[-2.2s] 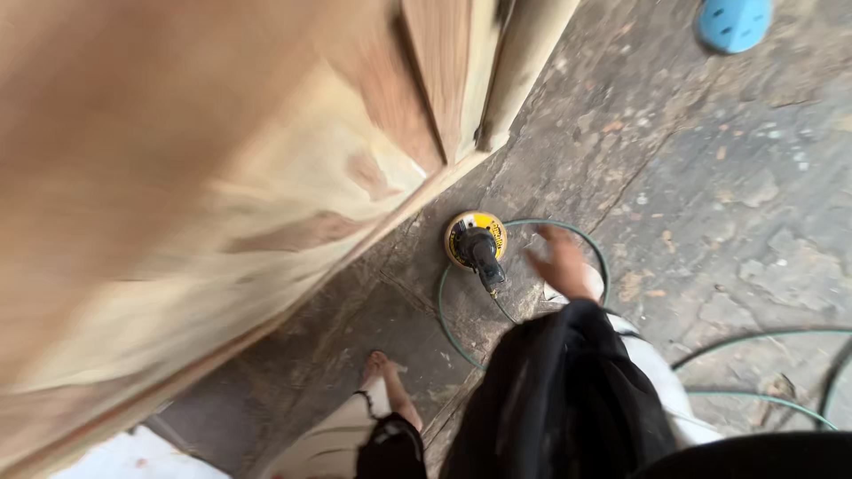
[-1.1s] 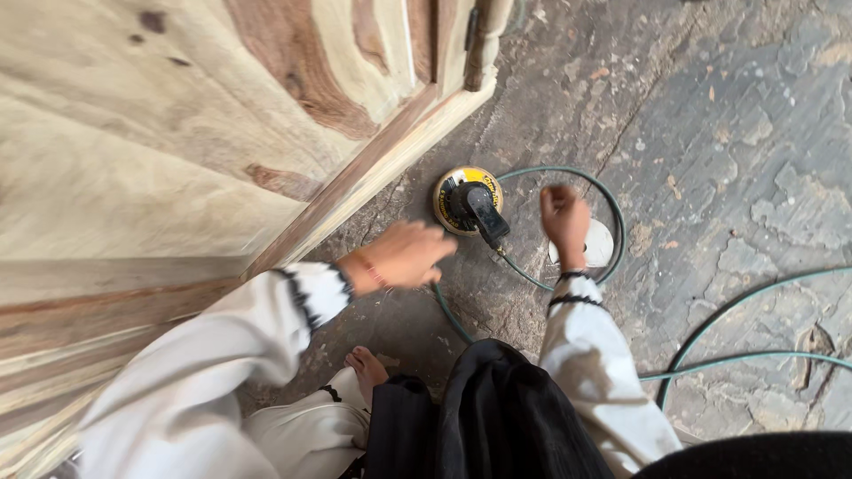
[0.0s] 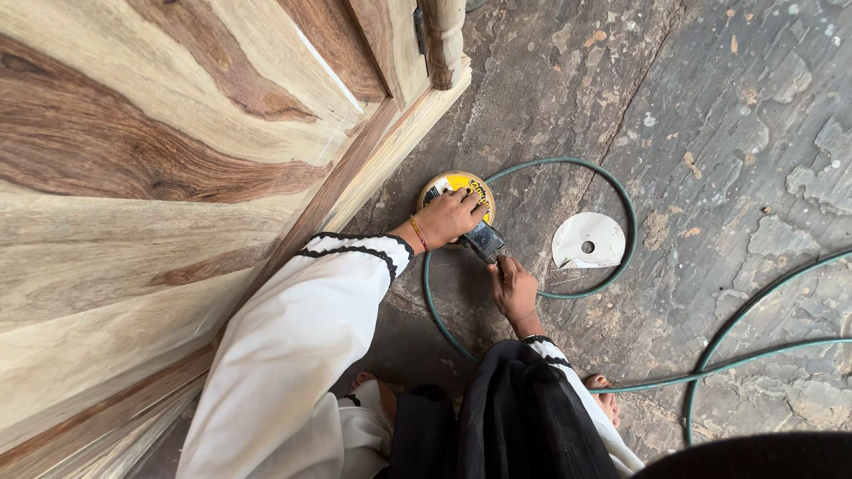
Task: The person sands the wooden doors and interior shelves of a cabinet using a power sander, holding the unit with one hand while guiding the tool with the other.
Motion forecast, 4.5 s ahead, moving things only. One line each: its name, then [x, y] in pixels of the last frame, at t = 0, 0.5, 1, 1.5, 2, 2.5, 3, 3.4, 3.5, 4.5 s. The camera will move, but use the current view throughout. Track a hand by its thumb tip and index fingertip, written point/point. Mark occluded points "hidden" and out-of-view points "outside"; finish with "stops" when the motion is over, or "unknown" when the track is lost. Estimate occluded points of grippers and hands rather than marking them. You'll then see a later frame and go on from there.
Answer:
left hand: [465, 222]/[483, 204] [458, 228]/[480, 203] [470, 215]/[480, 202] [456, 228]/[477, 203] [464, 217]/[482, 200] [460, 229]/[478, 199] [459, 230]/[472, 192] [461, 228]/[475, 195] [462, 229]/[477, 196] [459, 229]/[466, 189]
right hand: [492, 265]/[499, 258] [502, 265]/[507, 261] [500, 259]/[505, 272] [500, 266]/[503, 256] [502, 260]/[506, 262] [506, 252]/[508, 252] [507, 242]/[516, 246] [510, 243]/[518, 258] [510, 246]/[519, 261] [515, 230]/[514, 236]

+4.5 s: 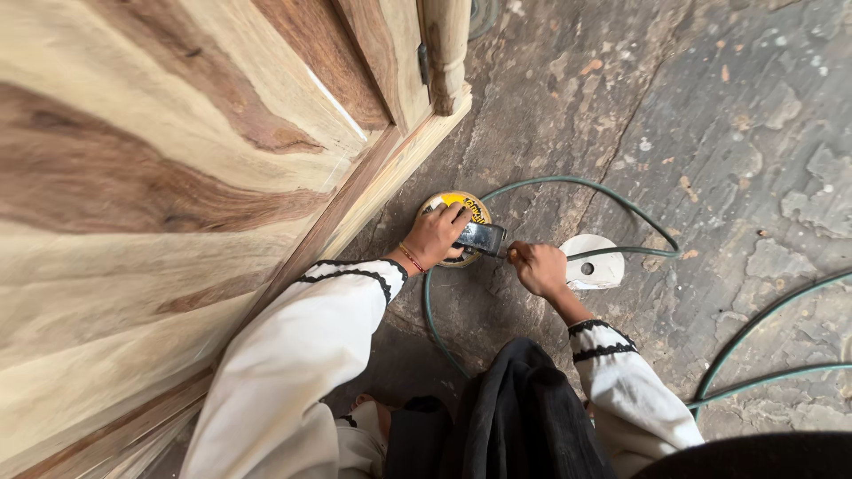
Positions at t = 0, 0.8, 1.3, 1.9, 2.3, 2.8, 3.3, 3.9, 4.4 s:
yellow and black power sander with green air hose: [461, 230] [441, 243] [448, 251] [427, 217] [306, 196] [243, 299] [310, 203] [263, 284] [333, 190]
left hand: [460, 249]/[467, 210] outside outside outside outside outside outside outside outside
right hand: [516, 250]/[514, 257] [467, 256]/[430, 231] [466, 266]/[421, 246] [438, 234]/[479, 184] [312, 219]/[332, 200] [251, 329]/[245, 333] [311, 227]/[338, 215] [263, 311]/[263, 312] [334, 211]/[362, 194]

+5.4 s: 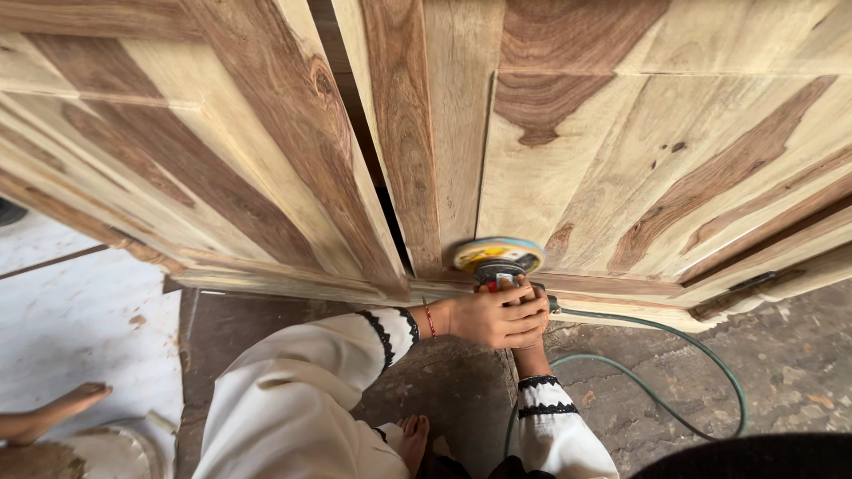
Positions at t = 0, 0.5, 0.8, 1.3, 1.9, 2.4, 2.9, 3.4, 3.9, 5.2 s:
yellow and black power sander with green air hose: [501, 269] [485, 261] [483, 268] [509, 268] [551, 263] [499, 262] [527, 269] [569, 274] [514, 270] [539, 261]
left hand: [520, 344]/[538, 330] [510, 322]/[520, 309] [501, 323]/[510, 309] [532, 329]/[543, 314] [581, 333]/[589, 312] [517, 321]/[535, 300] [558, 331]/[572, 310] [617, 326]/[625, 312] [554, 327]/[558, 307] [574, 330]/[582, 308]
right hand: [489, 292]/[493, 275] [465, 293]/[484, 279] [471, 303]/[482, 288] [494, 295]/[513, 282] [530, 285]/[555, 278] [486, 294]/[492, 275] [509, 296]/[522, 283] [551, 306]/[576, 298] [524, 297]/[524, 288] [522, 283]/[542, 274]

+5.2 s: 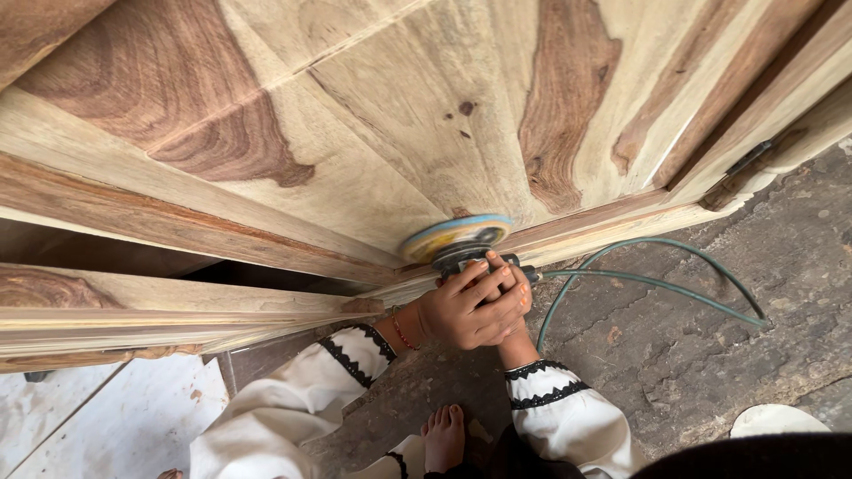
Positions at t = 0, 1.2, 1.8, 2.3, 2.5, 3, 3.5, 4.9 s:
yellow and black power sander with green air hose: [462, 253] [561, 236] [645, 213] [605, 203] [620, 214] [547, 234] [426, 277] [527, 243]
left hand: [516, 326]/[518, 298] [341, 195]/[328, 160] [335, 201]/[321, 162] [333, 202]/[320, 160] [334, 198]/[324, 158] [337, 202]/[333, 158] [343, 204]/[343, 157] [338, 209]/[323, 159]
right hand: [463, 275]/[478, 260] [536, 252]/[573, 244] [644, 227]/[686, 224] [583, 232]/[634, 219] [613, 227]/[654, 225] [542, 254]/[575, 244] [408, 303]/[417, 292] [504, 262]/[536, 254]

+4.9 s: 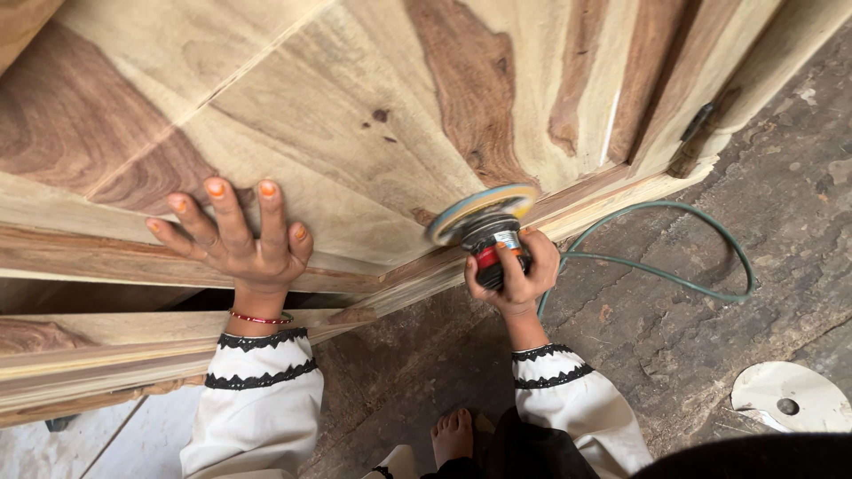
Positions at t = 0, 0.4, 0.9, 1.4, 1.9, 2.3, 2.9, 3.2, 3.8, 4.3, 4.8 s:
yellow and black power sander with green air hose: [489, 234] [561, 202] [609, 183] [607, 193] [611, 194] [597, 204] [601, 193] [610, 208] [613, 196] [614, 217] [606, 209]
left hand: [293, 226]/[268, 181] [290, 227]/[262, 181] [289, 221]/[261, 176] [289, 220]/[265, 175] [290, 217]/[263, 174] [309, 206]/[264, 172] [418, 166]/[382, 128] [421, 165]/[390, 127] [432, 169]/[407, 131] stops
right hand: [470, 255]/[497, 244] [558, 219]/[591, 207] [630, 195]/[652, 181] [641, 187]/[658, 173] [643, 186]/[657, 172] [624, 197]/[639, 189] [636, 184]/[651, 172] [639, 196]/[640, 190] [650, 186]/[653, 179] [646, 197]/[642, 199] [636, 201]/[640, 200]

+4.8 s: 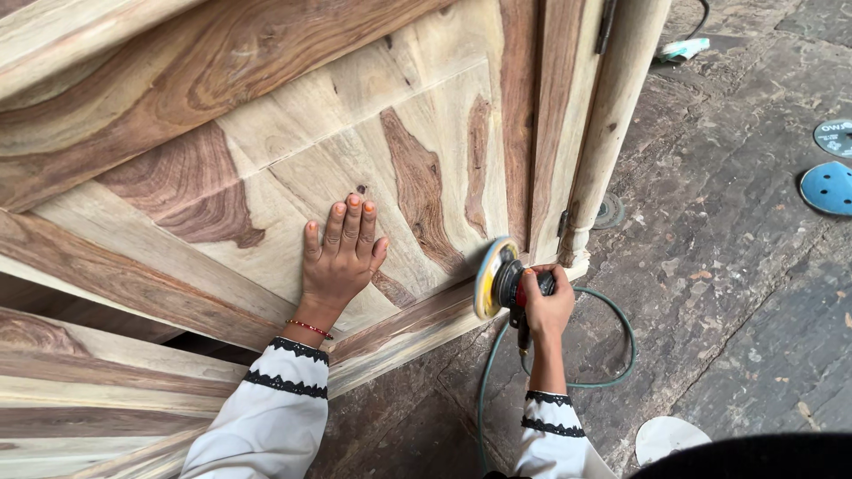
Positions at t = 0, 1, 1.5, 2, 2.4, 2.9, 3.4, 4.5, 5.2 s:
yellow and black power sander with green air hose: [510, 281] [501, 277] [437, 280] [467, 278] [468, 266] [465, 276] [465, 271] [502, 244] [482, 258]
left hand: [383, 237]/[368, 204] [382, 238]/[365, 205] [374, 250]/[363, 215] [375, 275]/[362, 228] [381, 284]/[368, 235] [390, 283]/[381, 234] stops
right hand: [529, 274]/[532, 274] [519, 274]/[528, 274] [439, 297]/[458, 289] [479, 284]/[493, 277] [475, 279]/[495, 271] [478, 286]/[493, 285] [468, 286]/[484, 283] [502, 263]/[523, 257] [483, 274]/[502, 270]

